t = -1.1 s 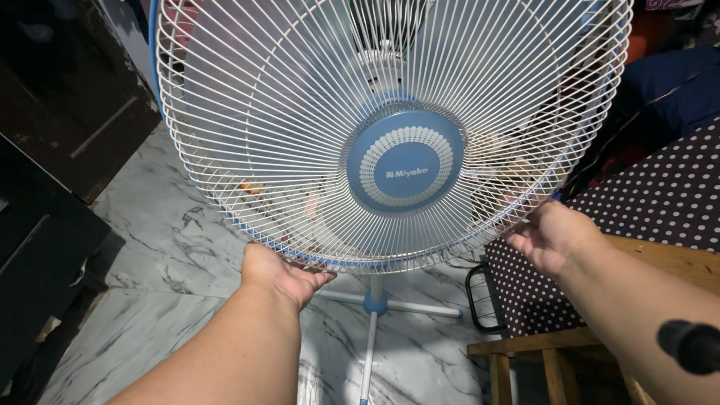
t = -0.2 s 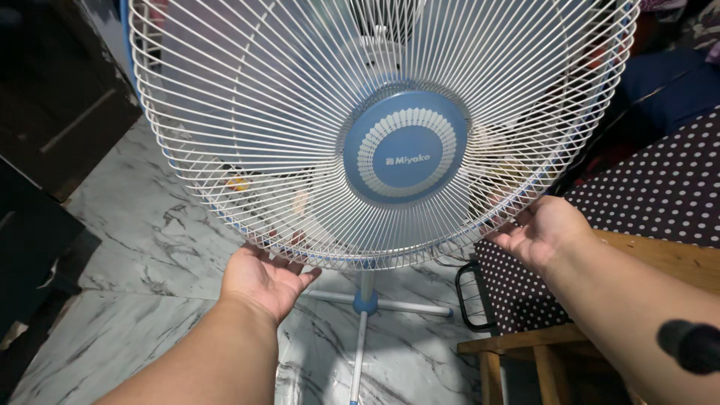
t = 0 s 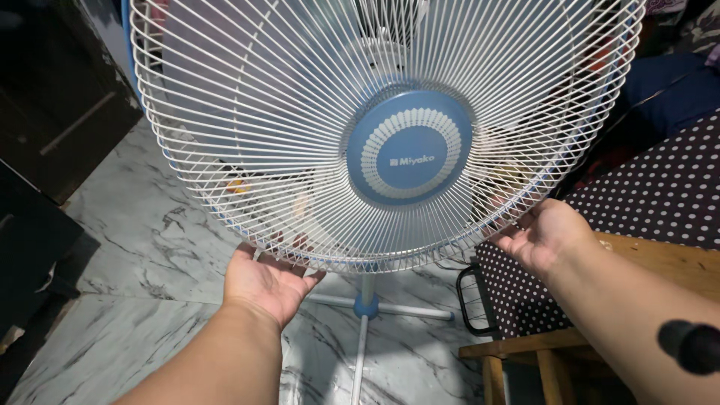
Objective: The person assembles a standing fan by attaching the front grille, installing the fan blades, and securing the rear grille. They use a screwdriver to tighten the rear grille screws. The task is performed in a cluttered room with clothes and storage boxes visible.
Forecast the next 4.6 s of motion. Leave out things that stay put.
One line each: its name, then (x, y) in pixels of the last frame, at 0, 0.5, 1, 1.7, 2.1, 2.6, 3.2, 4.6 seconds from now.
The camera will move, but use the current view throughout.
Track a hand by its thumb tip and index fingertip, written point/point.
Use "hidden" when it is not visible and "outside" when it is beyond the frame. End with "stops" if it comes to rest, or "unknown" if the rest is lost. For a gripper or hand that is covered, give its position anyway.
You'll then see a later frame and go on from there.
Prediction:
blue and white standing fan with wire grille: (411, 149) (411, 181) (404, 188) (419, 208) (410, 211) (421, 207) (443, 184) (443, 184)
left hand: (257, 236)/(287, 220) (180, 193)/(220, 176) outside outside outside (191, 22)/(200, 23) outside outside
right hand: (535, 200)/(508, 192) (564, 188)/(539, 207) (679, 17)/(694, 24) outside outside outside outside outside

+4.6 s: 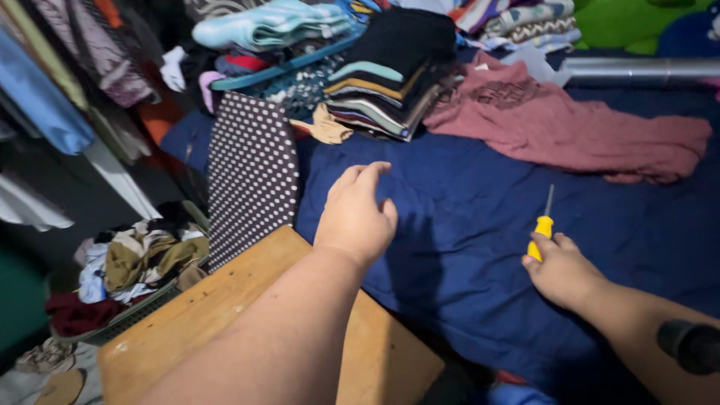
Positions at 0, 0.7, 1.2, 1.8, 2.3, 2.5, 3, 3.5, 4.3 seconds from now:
yellow-handled screwdriver: (544, 225) (539, 219) (398, 204) outside outside outside outside outside outside
left hand: (387, 202)/(386, 167) (403, 201)/(405, 170) (217, 248)/(221, 204) outside outside outside outside outside outside
right hand: (529, 256)/(538, 234) (536, 238)/(565, 230) (376, 246)/(379, 233) outside outside outside outside outside outside

